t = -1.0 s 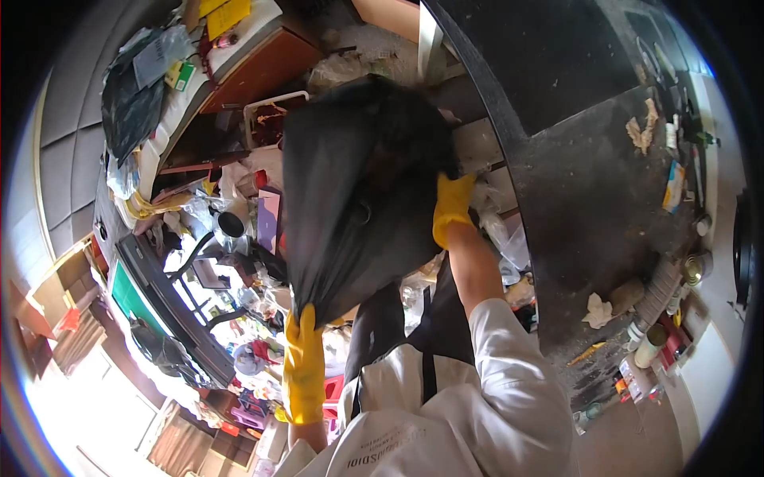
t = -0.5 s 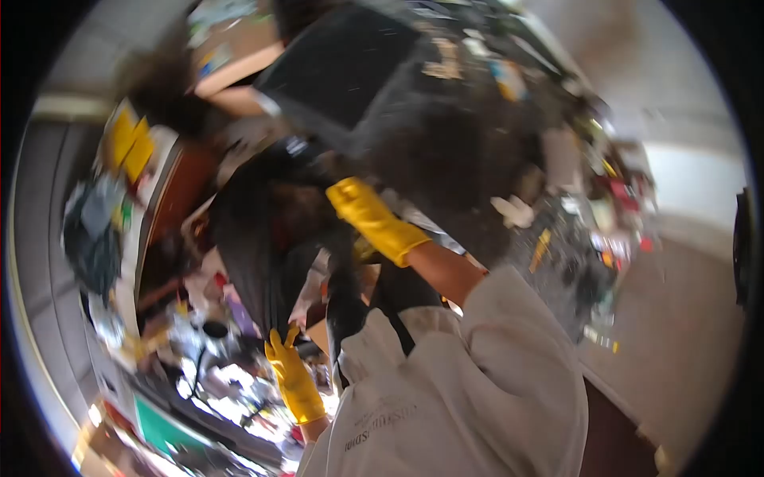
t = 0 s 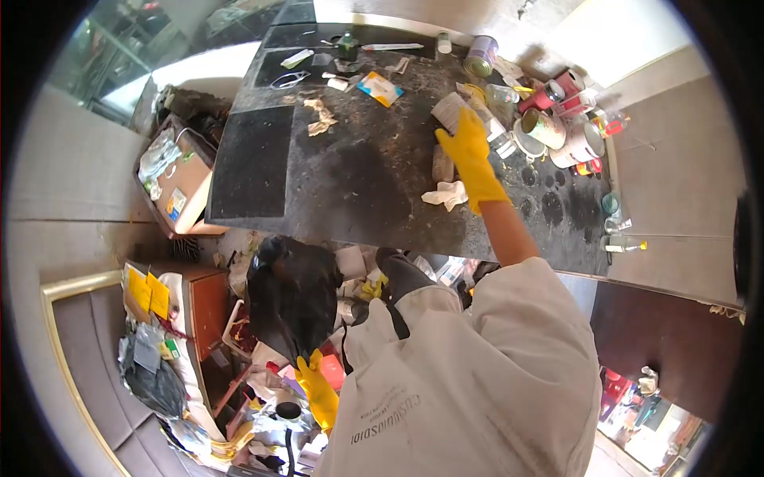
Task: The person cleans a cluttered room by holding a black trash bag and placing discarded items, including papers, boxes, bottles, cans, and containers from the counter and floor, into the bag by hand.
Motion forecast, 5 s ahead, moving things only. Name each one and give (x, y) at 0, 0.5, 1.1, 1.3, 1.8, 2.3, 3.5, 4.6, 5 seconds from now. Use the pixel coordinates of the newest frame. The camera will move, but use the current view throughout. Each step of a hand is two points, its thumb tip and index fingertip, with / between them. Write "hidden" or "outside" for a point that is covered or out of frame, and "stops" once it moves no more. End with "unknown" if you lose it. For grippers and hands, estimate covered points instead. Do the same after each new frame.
black trash bag: (292, 296) (302, 288) (276, 328) (261, 362) (269, 365) (274, 347) (305, 285) (265, 342) (278, 322)
large white can with gold lid: (457, 116) (461, 112) (297, 284) (289, 333) (297, 330) hidden hidden hidden hidden
small brown cylinder: (443, 165) (443, 165) (443, 165) (443, 165) (443, 165) (443, 165) (437, 151) (294, 322) hidden
crumpled white tissue: (445, 194) (445, 194) (445, 194) (445, 194) (445, 194) (445, 194) (442, 192) (323, 306) (301, 317)
left hand: (297, 358)/(305, 353) (302, 352)/(308, 347) (309, 380)/(300, 370) (312, 395)/(293, 382) (311, 393)/(296, 380) (309, 385)/(292, 377) (293, 347)/(300, 340) (304, 386)/(284, 373) (313, 375)/(295, 366)
right hand: (442, 129)/(464, 110) (455, 129)/(467, 107) (321, 309)/(295, 268) (317, 347)/(282, 313) (306, 327)/(278, 320) (285, 313)/(287, 298) (436, 169)/(447, 156) (303, 308)/(296, 299) (295, 281)/(291, 267)

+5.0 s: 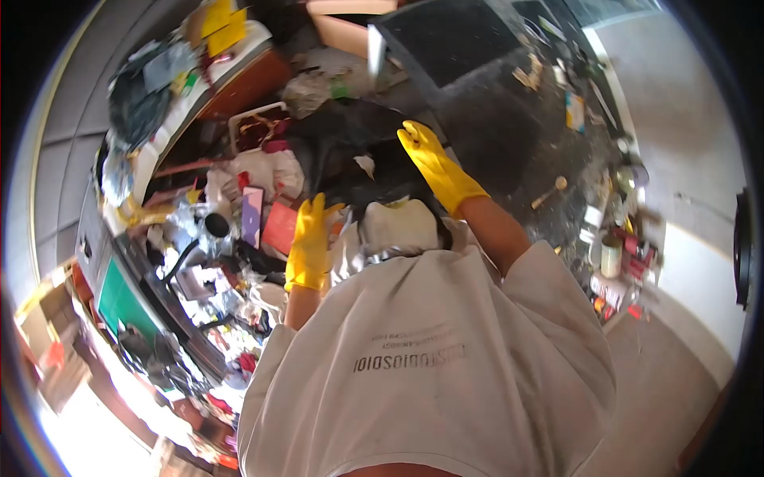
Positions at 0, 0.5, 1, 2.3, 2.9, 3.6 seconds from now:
black trash bag: (352, 149) (387, 152) (374, 150) (381, 149) (356, 152) (375, 146)
small wooden spoon: (555, 188) (555, 188) (557, 185) (566, 164) (399, 127) hidden
left hand: (326, 221)/(321, 197) (337, 203)/(340, 190) (340, 214)/(337, 196) (326, 201)/(327, 195) (319, 214)/(315, 194) (330, 203)/(326, 191)
right hand: (400, 137)/(406, 125) (536, 198)/(542, 207) (535, 192)/(539, 194) (549, 156)/(545, 159) (444, 76)/(409, 76) (529, 110)/(541, 108)

